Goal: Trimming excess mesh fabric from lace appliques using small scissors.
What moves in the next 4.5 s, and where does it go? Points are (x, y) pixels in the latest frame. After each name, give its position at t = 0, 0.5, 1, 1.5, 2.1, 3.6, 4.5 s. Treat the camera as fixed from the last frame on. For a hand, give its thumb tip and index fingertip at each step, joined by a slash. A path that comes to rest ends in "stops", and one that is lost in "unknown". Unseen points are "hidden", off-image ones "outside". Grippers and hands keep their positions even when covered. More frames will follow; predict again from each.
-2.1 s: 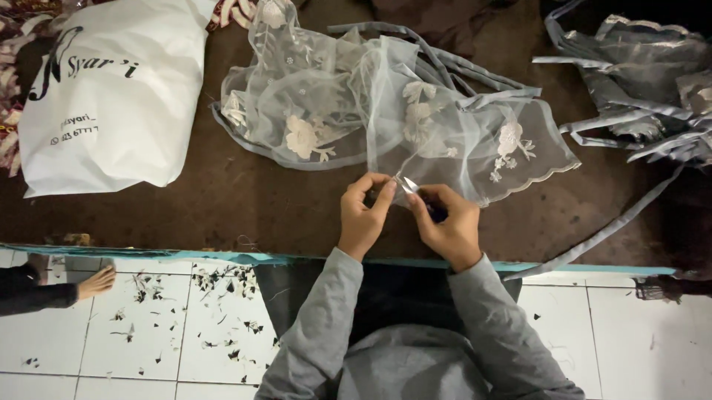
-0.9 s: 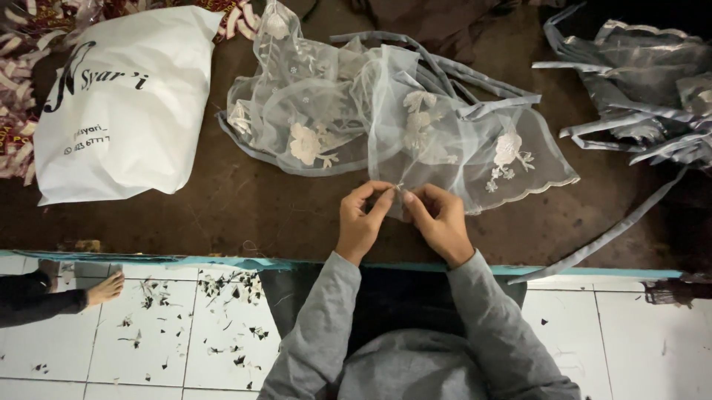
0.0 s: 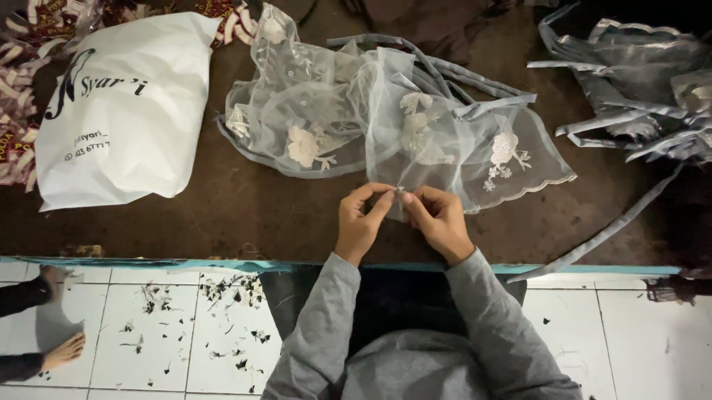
sheer grey embroidered mesh garment with ties: (426, 136) (426, 136) (425, 138) (423, 148) (416, 152) (422, 174) (410, 172)
small black-handled thread scissors: (427, 206) (428, 206) (490, 209) (487, 228) (454, 223) (534, 208) (404, 223)
left hand: (395, 193)/(399, 191) (394, 193)/(396, 191) (378, 207)/(379, 203) (361, 233)/(362, 229) (344, 210)/(335, 195) (199, 256)/(210, 261) (356, 231)/(353, 230)
right hand: (404, 193)/(405, 210) (402, 196)/(404, 207) (469, 199)/(465, 186) (464, 229)/(477, 213) (452, 231)/(461, 222) (513, 204)/(519, 199) (375, 227)/(383, 222)

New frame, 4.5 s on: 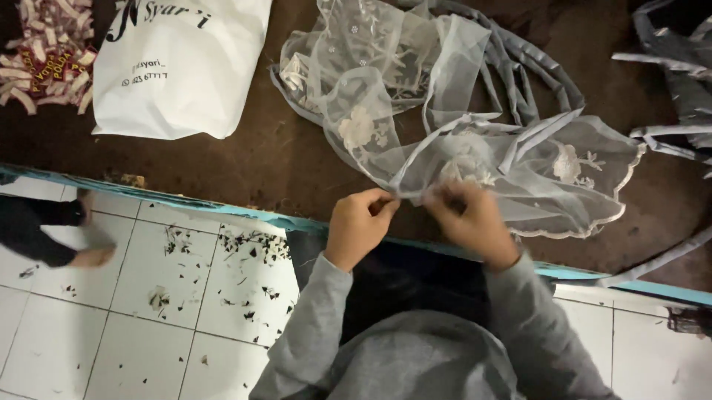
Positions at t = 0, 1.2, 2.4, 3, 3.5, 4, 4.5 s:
sheer grey embroidered mesh garment with ties: (467, 150) (472, 146) (484, 153) (485, 147) (484, 151) stops
small black-handled thread scissors: (451, 202) (410, 184) (537, 228) (491, 181) (463, 207) (416, 195) (420, 192)
left hand: (399, 203)/(395, 201) (390, 187)/(393, 189) (392, 192)/(403, 181) (416, 186)/(411, 183) (394, 186)/(395, 184) stops
right hand: (420, 201)/(427, 198) (430, 203)/(422, 199) (538, 239)/(521, 203) (477, 175)/(467, 167) (447, 212)/(454, 186) (419, 204)/(421, 193) (425, 200)/(427, 189)

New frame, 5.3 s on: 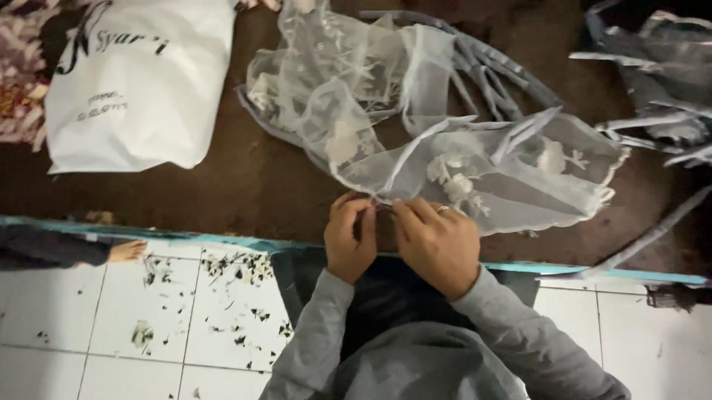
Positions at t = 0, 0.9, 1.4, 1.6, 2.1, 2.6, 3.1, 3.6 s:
sheer grey embroidered mesh garment with ties: (454, 158) (452, 155) (451, 155) (451, 155) (451, 155) (455, 152) (456, 160) (500, 146)
small black-handled thread scissors: (389, 204) (390, 209) (385, 205) (387, 201) (394, 196) (416, 203) (576, 246) outside
left hand: (370, 209)/(373, 208) (373, 211)/(374, 209) (378, 212)/(379, 214) (378, 213)/(378, 217) (377, 212)/(380, 215) (364, 216)/(373, 217) (202, 300)/(208, 300) (351, 116)/(350, 107)
right hand: (396, 216)/(393, 209) (395, 222)/(394, 212) (390, 213)/(387, 205) (393, 210)/(391, 202) (398, 201)/(397, 191) (405, 198)/(414, 185) (551, 236)/(566, 212) (684, 186)/(675, 177)

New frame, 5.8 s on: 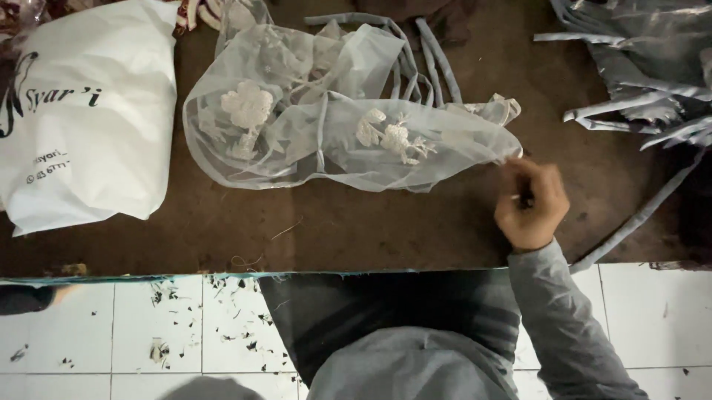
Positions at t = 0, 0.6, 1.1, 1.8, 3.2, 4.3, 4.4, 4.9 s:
sheer grey embroidered mesh garment with ties: (356, 128) (391, 138) (357, 117) (396, 44) (389, 56) (390, 48) (387, 48) (375, 92)
small black-handled thread scissors: (525, 198) (516, 102) (447, 192) (548, 109) (473, 178) (522, 178) (535, 161) (574, 133)
left hand: (297, 345)/(265, 285) (360, 145)/(360, 166) (330, 147)/(331, 138) (433, 160)/(436, 155) (426, 165)/(440, 195) (437, 162)/(441, 200) (445, 162)/(440, 204) (369, 171)/(377, 177)
right hand: (509, 181)/(505, 163) (493, 99)/(492, 95) (434, 208)/(440, 172) (516, 92)/(523, 74) (469, 191)/(476, 164) (480, 190)/(494, 152) (473, 203)/(500, 106) (523, 144)/(535, 147)

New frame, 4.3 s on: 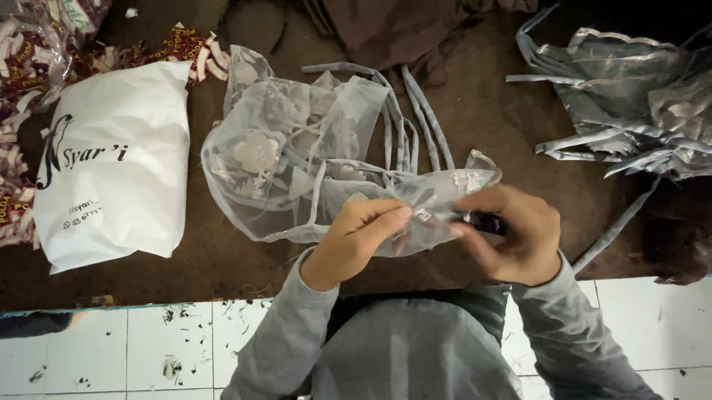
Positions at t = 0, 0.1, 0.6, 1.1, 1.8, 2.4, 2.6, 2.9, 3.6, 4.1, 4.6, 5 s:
sheer grey embroidered mesh garment with ties: (350, 183) (350, 185) (359, 186) (354, 188) (344, 188) (340, 190) (337, 192) (329, 198) (330, 198) (338, 194) stops
small black-handled thread scissors: (476, 220) (486, 206) (523, 177) (522, 166) (439, 211) (447, 211) (450, 202) (413, 230) (425, 242) (463, 265) (499, 287) (419, 201)
left hand: (407, 210)/(413, 239) (414, 210)/(412, 243) (356, 215)/(363, 217) (348, 217)/(361, 224) (358, 206)/(356, 203) (361, 217)/(366, 225) (356, 223)/(366, 237) (365, 240)/(362, 261) (358, 230)/(376, 228) (353, 214)/(364, 219) (335, 225)/(348, 230) (337, 235)/(349, 246)
right hand: (445, 229)/(454, 199) (440, 240)/(458, 161) (483, 186)/(494, 186) (486, 169)/(490, 173) (405, 229)/(418, 227) (414, 221)/(412, 213) (427, 209)/(419, 174) (380, 243)/(370, 203) (407, 239)/(404, 194) (449, 266)/(425, 266) (446, 233)/(433, 205) (386, 222)/(380, 220)

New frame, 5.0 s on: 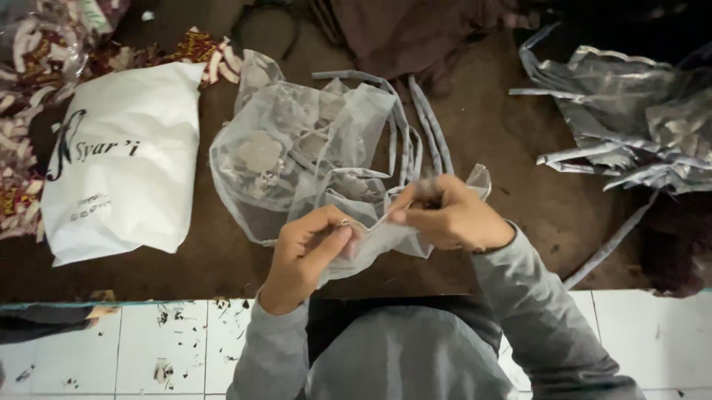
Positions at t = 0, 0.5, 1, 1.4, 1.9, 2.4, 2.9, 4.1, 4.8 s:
sheer grey embroidered mesh garment with ties: (350, 194) (353, 194) (389, 72) (378, 31) (354, 142) (355, 152) (355, 152) (355, 152) (370, 179)
small black-handled thread scissors: (428, 200) (500, 220) (492, 226) (486, 230) (480, 234) (516, 230) (480, 211) (496, 210) (521, 270)
left hand: (350, 229)/(360, 241) (337, 226)/(348, 244) (270, 64)/(271, 81) outside/(104, 33) (258, 250)/(256, 232) (453, 204)/(445, 191) (445, 196)/(440, 196) (322, 256)/(325, 273) (373, 279)/(361, 242)
right hand: (395, 220)/(390, 218) (457, 236)/(483, 174) (589, 8)/(579, 12) (626, 61)/(633, 100) (462, 232)/(464, 214) (506, 215)/(502, 197) (475, 216)/(480, 195) (465, 216)/(494, 186) (529, 283)/(517, 255)

